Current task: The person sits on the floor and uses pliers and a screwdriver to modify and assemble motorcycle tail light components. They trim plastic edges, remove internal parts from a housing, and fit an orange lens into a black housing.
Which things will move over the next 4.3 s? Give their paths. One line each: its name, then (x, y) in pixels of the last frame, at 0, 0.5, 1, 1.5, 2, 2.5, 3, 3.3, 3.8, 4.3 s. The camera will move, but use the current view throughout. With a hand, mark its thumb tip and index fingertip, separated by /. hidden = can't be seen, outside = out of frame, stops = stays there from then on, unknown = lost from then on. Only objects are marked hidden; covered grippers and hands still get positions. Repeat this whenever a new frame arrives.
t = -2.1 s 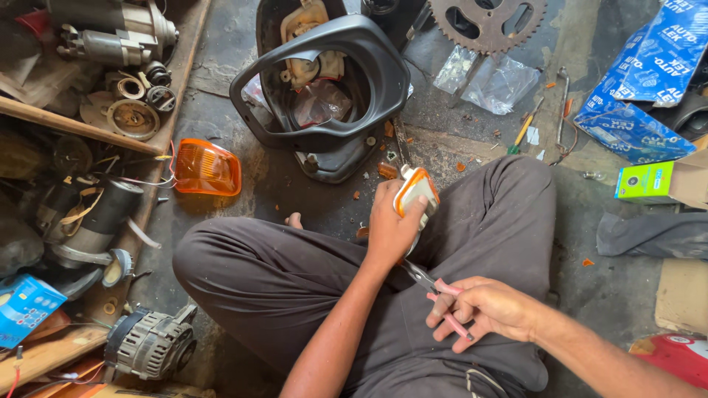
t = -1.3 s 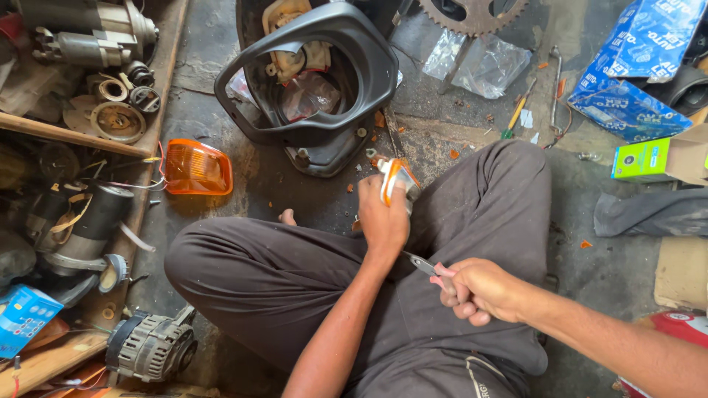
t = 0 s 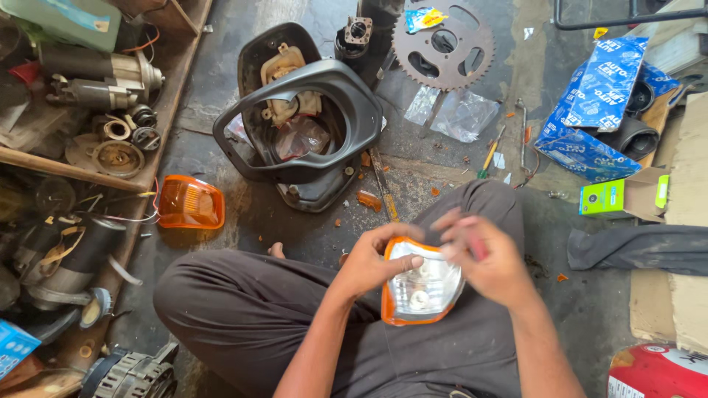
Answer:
chrome lamp reflector with orange rim: (421, 282) (398, 278) (397, 280) (405, 281) (409, 281) (409, 281) (410, 280) (410, 280) (421, 287) (408, 269)
pink-handled pliers: (476, 241) (474, 281) (459, 279) (451, 276) (451, 279) (448, 273) (439, 272) (438, 272) (442, 255) (470, 267)
left hand: (423, 267)/(421, 240) (381, 269)/(398, 235) (408, 264)/(406, 233) (411, 257)/(404, 232) (410, 257)/(403, 233) (411, 254)/(403, 235) (408, 249)/(400, 232) (408, 248)/(399, 232) (417, 254)/(408, 237) (409, 244)/(401, 223)
right hand: (449, 253)/(456, 232) (494, 307)/(476, 282) (472, 301)/(463, 279) (467, 308)/(455, 280) (459, 303)/(456, 281) (460, 293)/(452, 278) (447, 285)/(441, 279) (450, 292)/(436, 278) (440, 282)/(434, 275) (485, 298)/(468, 277)

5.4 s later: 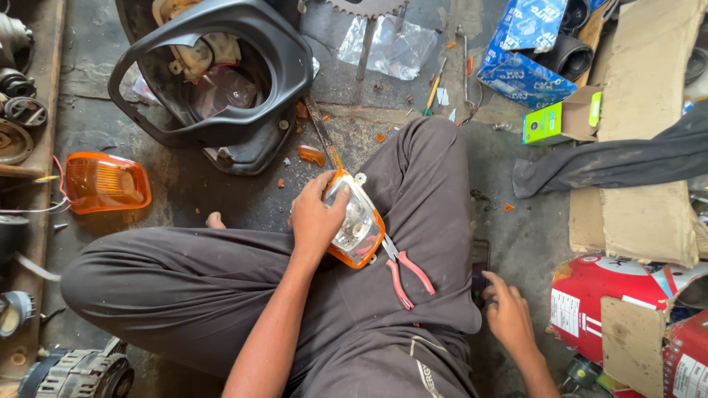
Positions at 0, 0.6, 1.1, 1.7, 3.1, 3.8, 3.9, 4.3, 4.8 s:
chrome lamp reflector with orange rim: (353, 221) (354, 221) (354, 220) (352, 220) (316, 180) (308, 166) (312, 162) (337, 159) (337, 193)
pink-handled pliers: (399, 266) (399, 266) (399, 266) (399, 266) (401, 248) (377, 209) (378, 205) (399, 201) (401, 222)
black smartphone: (479, 269) (479, 269) (479, 267) (479, 263) (490, 228) stops
left hand: (346, 188)/(332, 173) (346, 189)/(333, 173) (348, 188)/(334, 171) (343, 183)/(336, 173) (297, 181)/(297, 156) (306, 193)/(283, 160) (313, 195)/(285, 161) (325, 216)/(305, 163) (328, 199)/(305, 172)
right hand: (496, 305)/(487, 271) (492, 298)/(498, 256) (483, 307)/(479, 271) (463, 275)/(506, 241) (413, 265)/(416, 259) (392, 245)/(375, 215) (392, 241)/(375, 211) (406, 223)/(398, 208) (417, 251)/(403, 225)

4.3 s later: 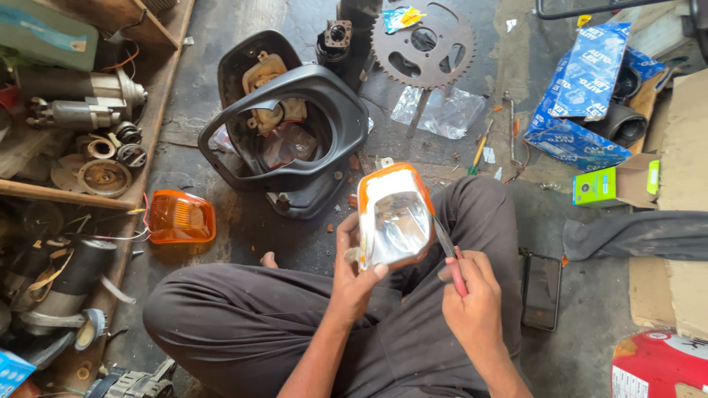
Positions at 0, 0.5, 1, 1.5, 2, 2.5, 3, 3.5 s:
chrome lamp reflector with orange rim: (395, 216) (389, 244) (396, 244) (396, 241) (399, 246) (393, 246) (388, 244) (388, 241)
pink-handled pliers: (451, 259) (451, 279) (462, 271) (462, 271) (466, 267) (454, 268) (450, 269) (473, 256)
left hand: (382, 269)/(364, 216) (381, 250)/(360, 223) (385, 258)/(380, 218) (383, 253)/(377, 215) (386, 262)/(378, 219) (384, 262)/(378, 220) (379, 259)/(372, 218) (369, 260)/(364, 216)
right hand: (457, 281)/(450, 265) (467, 309)/(453, 282) (473, 302)/(464, 273) (475, 301)/(462, 274) (469, 282)/(468, 271) (455, 274)/(463, 279) (458, 282)/(453, 274) (477, 284)/(471, 278)

